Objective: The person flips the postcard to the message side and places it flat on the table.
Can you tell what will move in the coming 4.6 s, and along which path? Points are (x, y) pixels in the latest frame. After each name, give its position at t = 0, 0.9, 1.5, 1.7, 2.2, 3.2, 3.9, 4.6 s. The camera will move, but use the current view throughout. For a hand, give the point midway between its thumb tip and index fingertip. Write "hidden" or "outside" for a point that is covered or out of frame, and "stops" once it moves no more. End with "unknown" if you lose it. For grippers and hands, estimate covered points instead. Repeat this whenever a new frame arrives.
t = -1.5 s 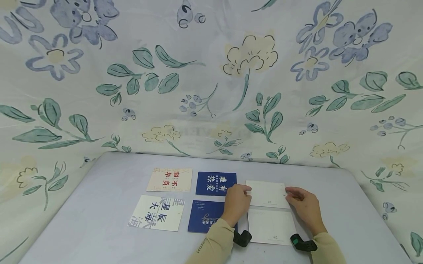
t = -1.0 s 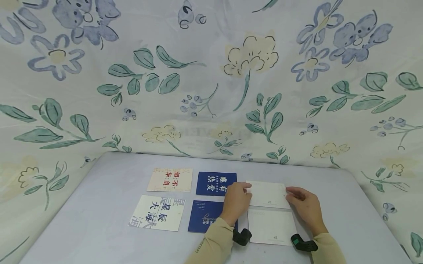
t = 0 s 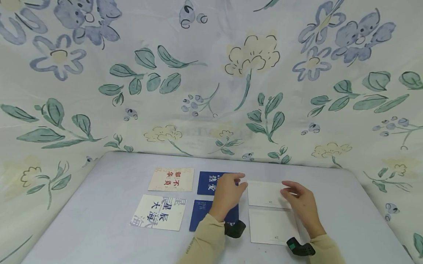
left hand: (234, 177) (215, 173) (203, 171) (199, 171) (196, 172) (197, 177) (200, 178) (196, 175)
right hand: (270, 185) (246, 184) (237, 180) (235, 178) (228, 178) (221, 182) (222, 182) (227, 178)

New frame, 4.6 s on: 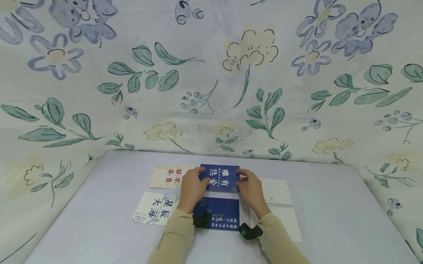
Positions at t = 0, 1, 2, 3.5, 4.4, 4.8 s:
navy postcard with large white characters and white back: (219, 178) (219, 172) (221, 169) (220, 167) (218, 169) (218, 170)
left hand: (197, 172) (188, 166) (189, 165) (188, 165) stops

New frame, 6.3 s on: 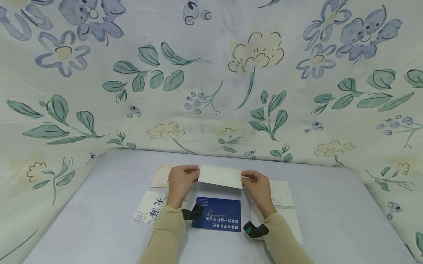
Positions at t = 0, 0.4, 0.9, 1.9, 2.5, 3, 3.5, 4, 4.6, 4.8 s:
left hand: (189, 169) (189, 171) (189, 173) (190, 177) (191, 178) (192, 179) (192, 179) (192, 177) (192, 177) (189, 179)
right hand: (231, 175) (231, 176) (230, 177) (228, 180) (228, 181) (228, 182) (227, 182) (226, 180) (224, 182) (227, 184)

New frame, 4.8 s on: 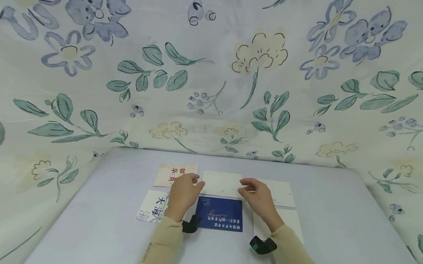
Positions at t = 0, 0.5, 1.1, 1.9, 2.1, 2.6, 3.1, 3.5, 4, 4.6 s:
left hand: (191, 178) (187, 186) (189, 195) (193, 202) (193, 202) (193, 203) (191, 203) (189, 202) (189, 199) (188, 198)
right hand: (229, 184) (232, 195) (231, 203) (228, 207) (229, 206) (230, 206) (231, 204) (233, 205) (234, 202) (234, 201)

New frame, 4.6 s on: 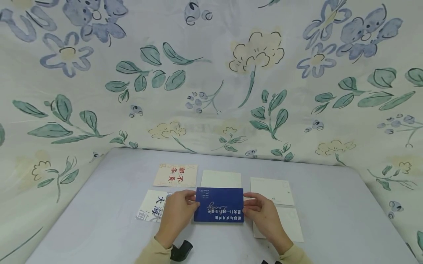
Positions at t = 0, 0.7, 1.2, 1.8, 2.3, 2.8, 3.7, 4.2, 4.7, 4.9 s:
navy postcard with small text, gold script and white back: (219, 205) (221, 202) (222, 201) stops

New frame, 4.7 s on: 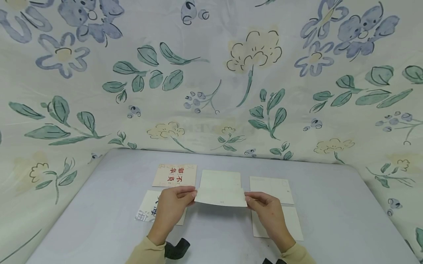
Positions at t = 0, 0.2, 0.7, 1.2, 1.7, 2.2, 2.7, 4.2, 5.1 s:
navy postcard with small text, gold script and white back: (221, 197) (221, 197) (221, 198) (220, 200) (220, 201) (219, 202) (219, 206) (218, 212) (217, 216)
left hand: (185, 190) (185, 190) (185, 191) (184, 191) (184, 192) (185, 194) (186, 197) (186, 205) (186, 207)
right hand: (234, 194) (234, 195) (234, 196) (233, 198) (233, 198) (233, 200) (232, 203) (230, 208) (228, 212)

